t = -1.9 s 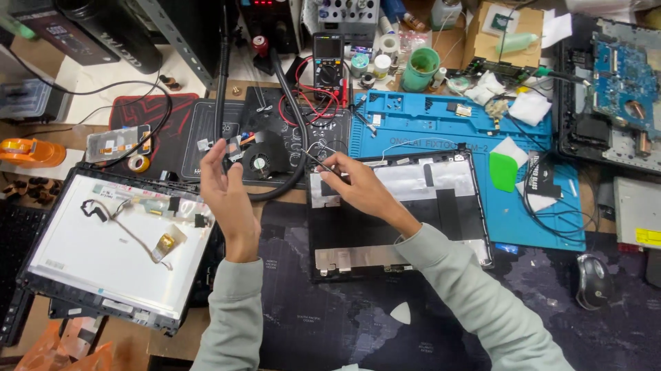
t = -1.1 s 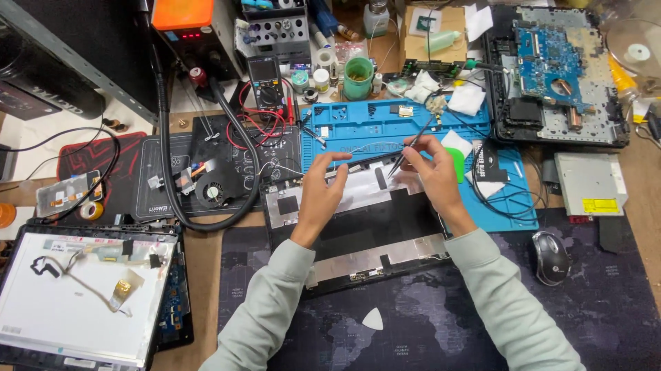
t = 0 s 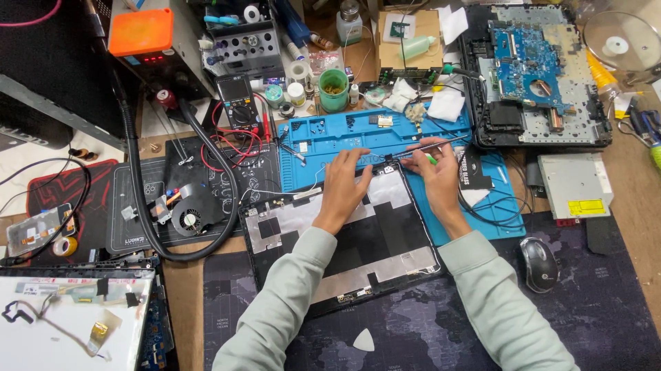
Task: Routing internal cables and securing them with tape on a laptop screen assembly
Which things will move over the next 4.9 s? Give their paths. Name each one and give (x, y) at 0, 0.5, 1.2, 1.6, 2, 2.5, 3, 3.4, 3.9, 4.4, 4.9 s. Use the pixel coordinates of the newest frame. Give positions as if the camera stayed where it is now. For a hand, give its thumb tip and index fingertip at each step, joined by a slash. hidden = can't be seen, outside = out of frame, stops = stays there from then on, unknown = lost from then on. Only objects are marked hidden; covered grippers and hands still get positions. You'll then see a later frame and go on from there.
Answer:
thin white antenna cable: (289, 193) (290, 196) (297, 197) (299, 204) (299, 205) (299, 206) (299, 206) (300, 209) (300, 215) stops
left hand: (370, 167)/(369, 152) (369, 164)/(368, 151) (378, 161)/(380, 157) (385, 168)/(382, 157) (385, 171)/(383, 158) (385, 171)/(384, 159) (385, 169)/(384, 159) (385, 170)/(383, 160) (385, 168)/(383, 159) (381, 164)/(380, 166) (380, 164)/(379, 167)
right hand: (417, 150)/(424, 141) (420, 152)/(426, 143) (410, 154)/(416, 146) (409, 155)/(414, 148) (408, 155)/(413, 149) (408, 155)/(413, 149) (410, 155)/(416, 148) (414, 154)/(420, 146) (419, 151)/(426, 143) (414, 154)/(420, 144) (414, 155)/(420, 146)

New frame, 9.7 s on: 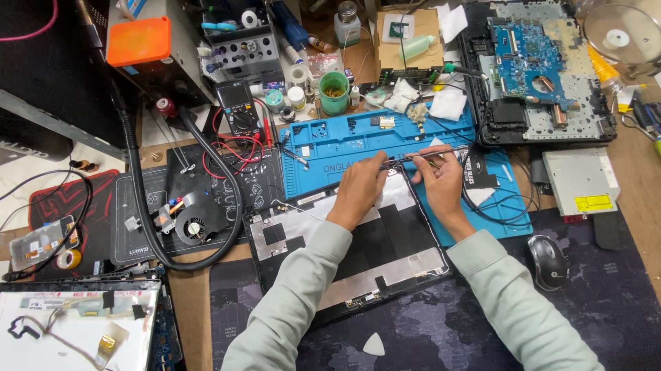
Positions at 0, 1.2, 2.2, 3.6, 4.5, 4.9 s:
left hand: (385, 173)/(387, 163) (389, 166)/(387, 166) (392, 170)/(389, 167) (386, 166)/(393, 165) (390, 164)/(401, 159) (390, 157)/(403, 149)

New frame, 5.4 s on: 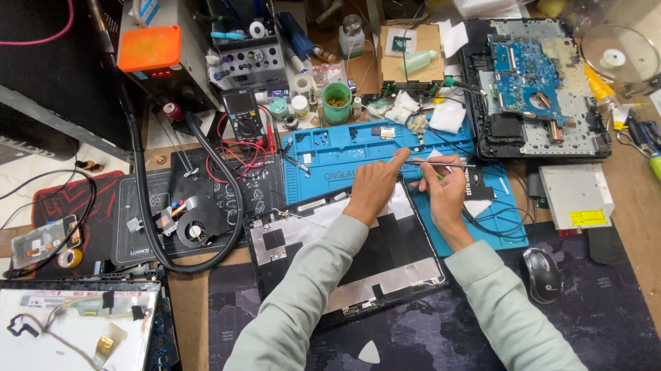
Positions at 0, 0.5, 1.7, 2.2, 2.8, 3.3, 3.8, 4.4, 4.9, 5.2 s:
black laptop lid with foil lining: (347, 250) (348, 249) (361, 257) (386, 258) stops
metal tweezers: (441, 165) (451, 161) (502, 173) (419, 192) (407, 192) (391, 173) (348, 163) (344, 166) stops
thin white antenna cable: (310, 221) (310, 226) (340, 256) (358, 259) (319, 257) (333, 277) stops
left hand: (389, 165)/(400, 160) (389, 192)/(381, 166) (319, 184)/(311, 189) (325, 206)/(319, 201) (293, 190)/(300, 176) (322, 188)/(313, 177) (317, 186)/(316, 185) stops
right hand: (424, 164)/(431, 162) (435, 160)/(440, 156) (492, 171)/(487, 172) (419, 188)/(416, 186) (397, 192)/(392, 191) (377, 178)/(376, 171) (335, 172)/(332, 165) stops

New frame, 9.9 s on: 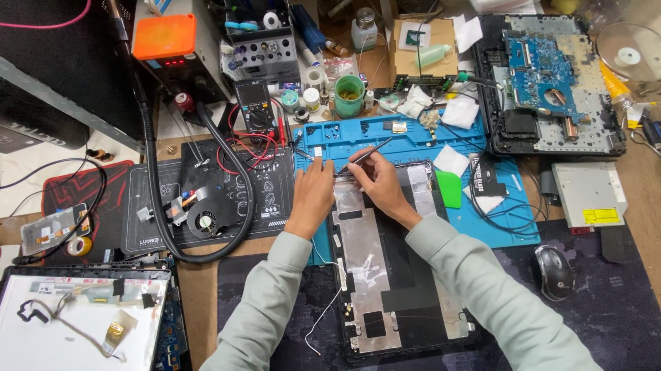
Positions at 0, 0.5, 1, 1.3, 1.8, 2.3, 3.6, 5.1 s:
metal tweezers: (362, 158) (363, 158) (391, 152) (394, 155) (388, 159) (387, 161) (394, 156) (393, 157)
right hand: (351, 166)/(349, 160) (351, 167)/(350, 162) (376, 159)/(375, 153) (378, 164)/(377, 157) (371, 168)/(367, 160) (370, 168)/(367, 163) (377, 167)/(375, 160) (377, 167)/(375, 161)

